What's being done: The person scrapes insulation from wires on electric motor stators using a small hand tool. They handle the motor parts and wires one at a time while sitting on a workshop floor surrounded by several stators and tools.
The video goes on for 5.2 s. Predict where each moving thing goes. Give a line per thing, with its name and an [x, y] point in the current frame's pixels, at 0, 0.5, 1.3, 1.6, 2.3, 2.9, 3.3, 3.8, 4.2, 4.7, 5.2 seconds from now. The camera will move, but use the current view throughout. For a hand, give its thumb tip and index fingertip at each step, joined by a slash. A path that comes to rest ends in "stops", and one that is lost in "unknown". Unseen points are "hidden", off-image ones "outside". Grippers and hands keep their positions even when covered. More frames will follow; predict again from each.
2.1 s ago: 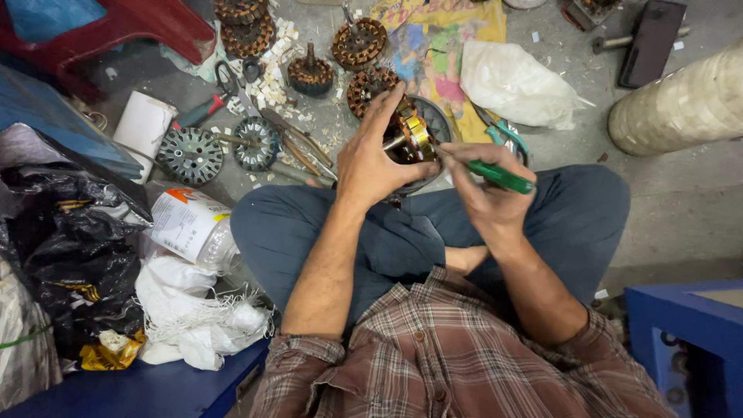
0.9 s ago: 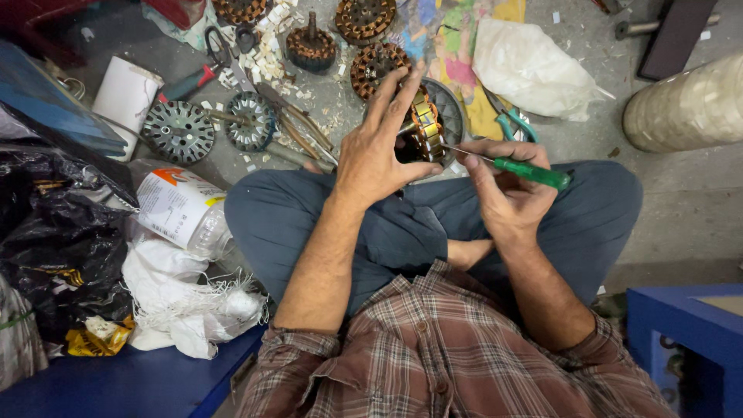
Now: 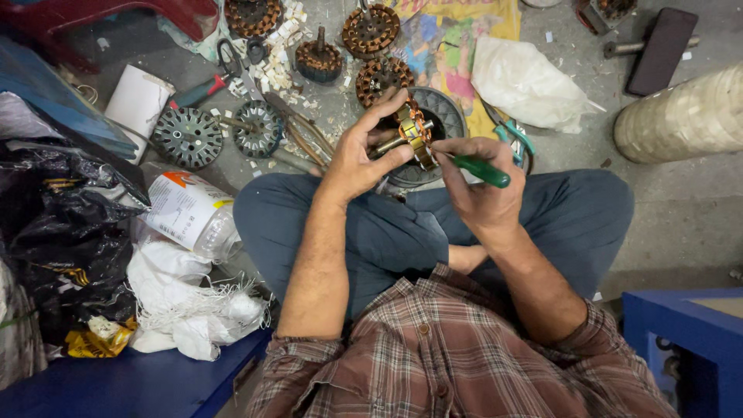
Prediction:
green-handled screwdriver: [468, 164] [456, 136] [473, 135] [457, 130] [437, 89] [461, 108] [461, 107] [497, 122] [477, 166] stops
left hand: [410, 153]/[402, 95] [403, 152]/[399, 98] [405, 152]/[395, 96] [419, 164]/[389, 129] [422, 166]/[389, 149] [423, 168]/[394, 150] [425, 166]/[396, 149] [409, 153]/[387, 134] [352, 120]/[353, 116] [342, 112]/[350, 118] [346, 113]/[353, 117]
right hand: [440, 155]/[469, 147] [431, 141]/[453, 121] [437, 138]/[466, 120] [433, 132]/[457, 114] [423, 119]/[444, 72] [434, 125]/[460, 97] [435, 124]/[460, 93] [489, 147]/[491, 128] [520, 83]/[517, 76] [517, 63]/[520, 65] [523, 64]/[519, 51]

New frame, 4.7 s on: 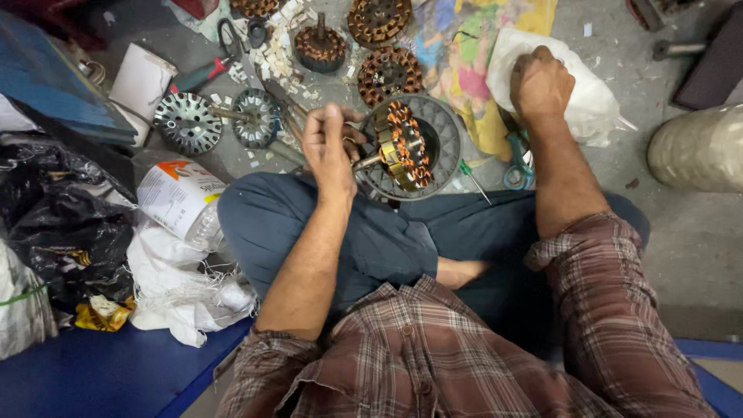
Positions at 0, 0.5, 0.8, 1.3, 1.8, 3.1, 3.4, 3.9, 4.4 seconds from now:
small white insulation strip: hidden hidden hidden [418, 209] [404, 216] hidden hidden hidden hidden
left hand: [332, 111]/[340, 116] [335, 112]/[344, 116] [344, 129]/[338, 122] [414, 216]/[412, 205] [402, 221]/[399, 214] [394, 159]/[387, 109] [395, 157]/[389, 108] [393, 155]/[389, 111] [388, 165]/[380, 112]
right hand: [524, 65]/[528, 67] [529, 66]/[527, 52] [536, 61]/[542, 41] [427, 214]/[427, 191] [414, 218]/[420, 211] [421, 160]/[416, 147] [420, 158]/[422, 147] [415, 155]/[414, 148] [415, 151]/[416, 144]

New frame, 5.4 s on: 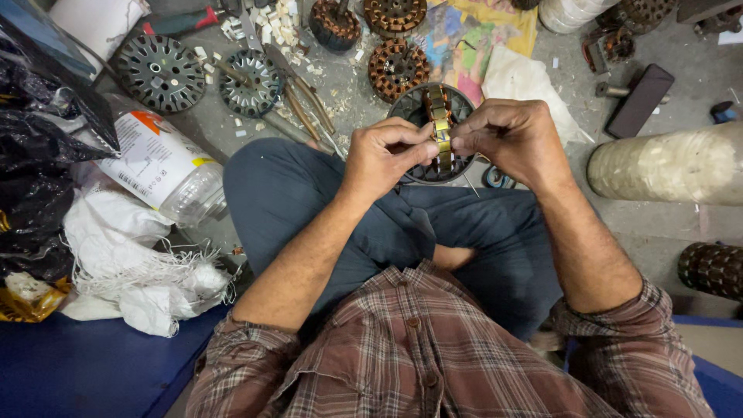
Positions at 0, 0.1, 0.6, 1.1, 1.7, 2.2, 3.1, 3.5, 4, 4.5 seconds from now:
green-handled screwdriver: hidden hidden hidden hidden hidden [533, 146] [502, 161] [516, 139] [504, 152] [478, 141]
left hand: [433, 147]/[431, 139] [434, 147]/[432, 139] [433, 141]/[433, 132] [418, 128]/[421, 115] [461, 171]/[449, 59] [447, 167]/[444, 75] [436, 152]/[441, 83] [431, 150]/[435, 84] [436, 153]/[435, 84] [448, 169]/[437, 78]
right hand: [459, 143]/[461, 138] [458, 143]/[460, 137] [461, 139]/[465, 130] [487, 125]/[500, 119] [459, 168]/[468, 161] [523, 144]/[534, 139] [470, 152]/[497, 149] [474, 143]/[509, 127] [464, 148]/[493, 145] [452, 136]/[469, 128]

